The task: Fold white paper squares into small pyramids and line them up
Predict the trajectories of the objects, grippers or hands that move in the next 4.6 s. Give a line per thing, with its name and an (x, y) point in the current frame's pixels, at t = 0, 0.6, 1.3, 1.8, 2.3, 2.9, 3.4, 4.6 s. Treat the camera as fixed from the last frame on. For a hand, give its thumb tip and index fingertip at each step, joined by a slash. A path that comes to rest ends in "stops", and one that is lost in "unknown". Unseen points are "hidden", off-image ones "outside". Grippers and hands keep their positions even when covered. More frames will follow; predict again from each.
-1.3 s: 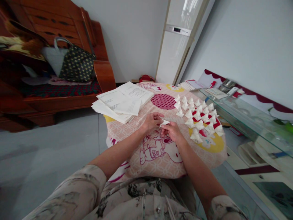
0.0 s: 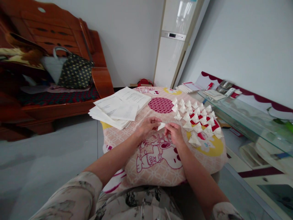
small folded white paper pyramid: (162, 126) (161, 121) (164, 119) (165, 122) (163, 123) (162, 125) (161, 127) (162, 124)
left hand: (162, 124)/(160, 123) (161, 115)/(164, 119) (163, 120)/(161, 120) (163, 121)/(161, 121) (161, 122)/(160, 123) (159, 128)/(160, 125) (160, 127)/(161, 124) (158, 121)/(157, 122)
right hand: (165, 125)/(166, 130) (165, 120)/(165, 125) (166, 122)/(165, 124) (167, 122)/(166, 120) (165, 125)/(164, 119) (164, 125)/(162, 121) (163, 126)/(160, 125) (167, 125)/(166, 125)

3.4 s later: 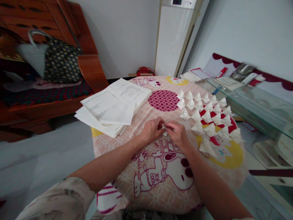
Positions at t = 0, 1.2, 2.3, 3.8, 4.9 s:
left hand: (163, 130)/(164, 125) (160, 123)/(159, 125) (161, 125)/(162, 126) (159, 128)/(160, 129) (164, 132)/(166, 130)
right hand: (167, 128)/(163, 128) (172, 127)/(170, 127) (167, 131)/(164, 132) (165, 133)/(164, 137) (169, 132)/(167, 132)

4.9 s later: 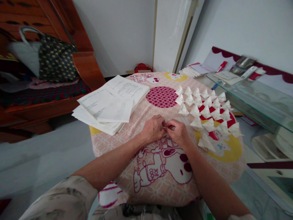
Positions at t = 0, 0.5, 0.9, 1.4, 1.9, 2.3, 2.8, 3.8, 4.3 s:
small folded white paper pyramid: (165, 128) (166, 129) (165, 129) (165, 130) (165, 131) (166, 131) (166, 130) (166, 128) (158, 125)
left hand: (162, 129)/(164, 127) (161, 129)/(162, 129) (159, 129)/(160, 130) (160, 130)/(163, 130) (160, 130)/(165, 128) (160, 130)/(165, 128) (160, 130)/(163, 131) (162, 123)/(161, 125) (153, 114)/(155, 117)
right hand: (168, 129)/(166, 128) (171, 129)/(169, 128) (171, 129)/(170, 129) (167, 129)/(167, 128) (168, 130)/(166, 128) (172, 130)/(168, 128) (172, 128)/(171, 133) (171, 124)/(175, 133) (168, 124)/(166, 121)

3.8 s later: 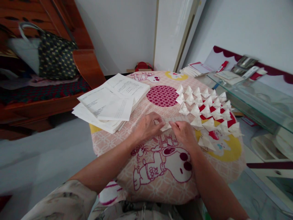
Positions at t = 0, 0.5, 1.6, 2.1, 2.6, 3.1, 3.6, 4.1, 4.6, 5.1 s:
small folded white paper pyramid: (166, 126) (158, 123) (161, 120) (159, 121) (198, 124) (218, 139) stops
left hand: (162, 122)/(161, 124) (154, 112)/(155, 116) (158, 122)/(159, 115) (151, 114)/(154, 112) (151, 115)/(152, 113) (151, 116)/(153, 115) (151, 116)/(153, 116) (148, 115)/(151, 115) (129, 113)/(132, 108) (129, 114)/(129, 109)
right hand: (171, 123)/(175, 132) (168, 123)/(166, 120) (169, 123)/(164, 117) (169, 123)/(162, 121) (207, 131)/(200, 127) (226, 147)/(219, 144) (224, 146)/(219, 140) (169, 131)/(166, 129) stops

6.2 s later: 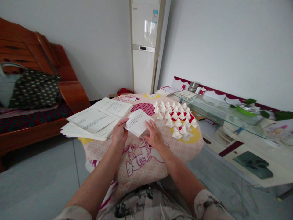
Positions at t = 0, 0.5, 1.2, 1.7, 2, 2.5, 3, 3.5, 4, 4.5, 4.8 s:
white printed paper square: (139, 122) (141, 126) (146, 130) (145, 132) stops
left hand: (127, 123)/(128, 120) (129, 127)/(131, 124) (139, 134)/(137, 136) (138, 128)/(137, 134) (136, 131)/(135, 133) (134, 131)/(134, 131) (144, 137)/(147, 133) (140, 142)/(147, 134) stops
right hand: (145, 136)/(145, 121) (152, 132)/(147, 129) (151, 134)/(151, 132) (152, 127)/(155, 132) (150, 128)/(153, 131) (152, 129)/(153, 131) stops

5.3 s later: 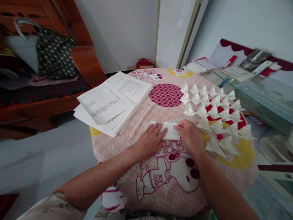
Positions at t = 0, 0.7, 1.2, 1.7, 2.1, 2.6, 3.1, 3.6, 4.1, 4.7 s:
right hand: (176, 126)/(177, 128) (173, 129)/(168, 130) (170, 130)/(165, 131) (169, 132)/(166, 132) (168, 137)/(166, 130) (171, 132)/(168, 128) (171, 137)/(169, 139) (184, 139)/(185, 141) (171, 133)/(164, 128) (170, 133)/(163, 130)

